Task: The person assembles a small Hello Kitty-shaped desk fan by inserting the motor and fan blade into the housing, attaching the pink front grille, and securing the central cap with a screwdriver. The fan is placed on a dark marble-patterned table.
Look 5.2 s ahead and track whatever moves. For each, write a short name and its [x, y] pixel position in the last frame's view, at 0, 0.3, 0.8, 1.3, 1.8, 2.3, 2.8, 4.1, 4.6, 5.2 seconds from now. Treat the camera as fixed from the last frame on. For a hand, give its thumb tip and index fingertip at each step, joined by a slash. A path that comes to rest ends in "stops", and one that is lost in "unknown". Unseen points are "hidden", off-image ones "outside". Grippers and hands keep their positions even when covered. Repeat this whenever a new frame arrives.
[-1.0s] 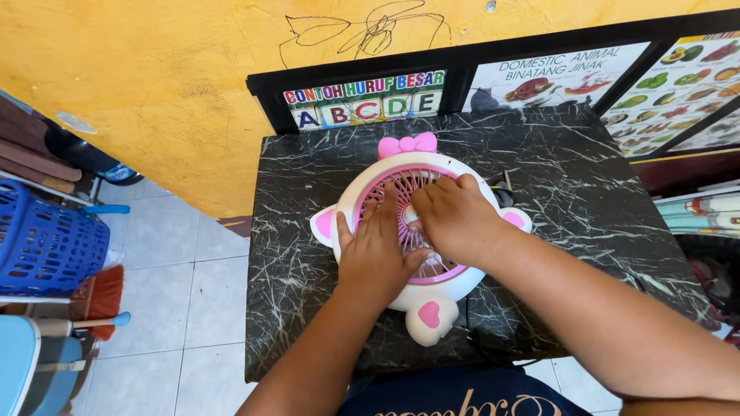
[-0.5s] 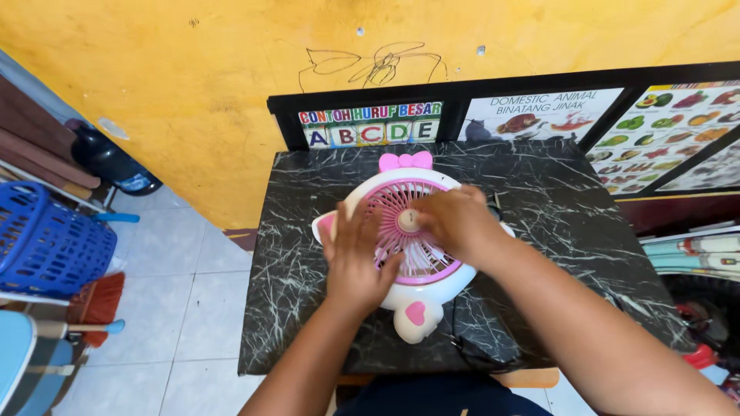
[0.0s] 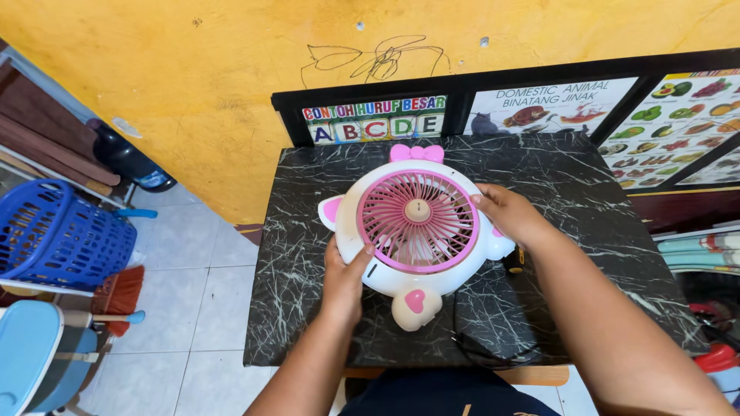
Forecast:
white and pink Hello Kitty desk fan: [416, 220] [414, 207] [416, 197] [429, 181] [430, 186] [422, 224] [431, 189] [442, 175] [447, 170] [447, 170]
left hand: [371, 245]/[355, 226] [363, 227]/[340, 193] [367, 222]/[344, 177] [380, 198]/[356, 157] [374, 203]/[351, 165] [364, 236]/[338, 197] [378, 207]/[353, 172] [380, 196]/[346, 165] [433, 236]/[422, 192] [472, 239]/[460, 187]
right hand: [473, 198]/[467, 191] [479, 213]/[480, 183] [477, 228]/[488, 188] [504, 212]/[511, 195] [493, 225]/[511, 181] [487, 215]/[469, 219] [527, 178]/[497, 179] [495, 232]/[510, 203] [494, 232]/[513, 194] [482, 232]/[485, 187]

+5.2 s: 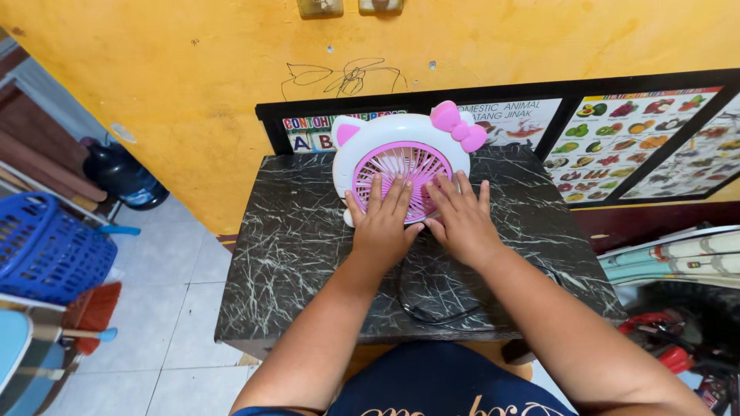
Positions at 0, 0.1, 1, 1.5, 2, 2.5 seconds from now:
left hand: [420, 229]/[408, 184] [421, 229]/[408, 184] [420, 232]/[408, 185] [417, 265]/[408, 218] [414, 275]/[405, 230] [412, 275]/[402, 230]
right hand: [429, 224]/[429, 185] [430, 224]/[430, 185] [432, 226]/[434, 190] [422, 253]/[423, 216] [415, 264]/[414, 228] [417, 264]/[417, 230]

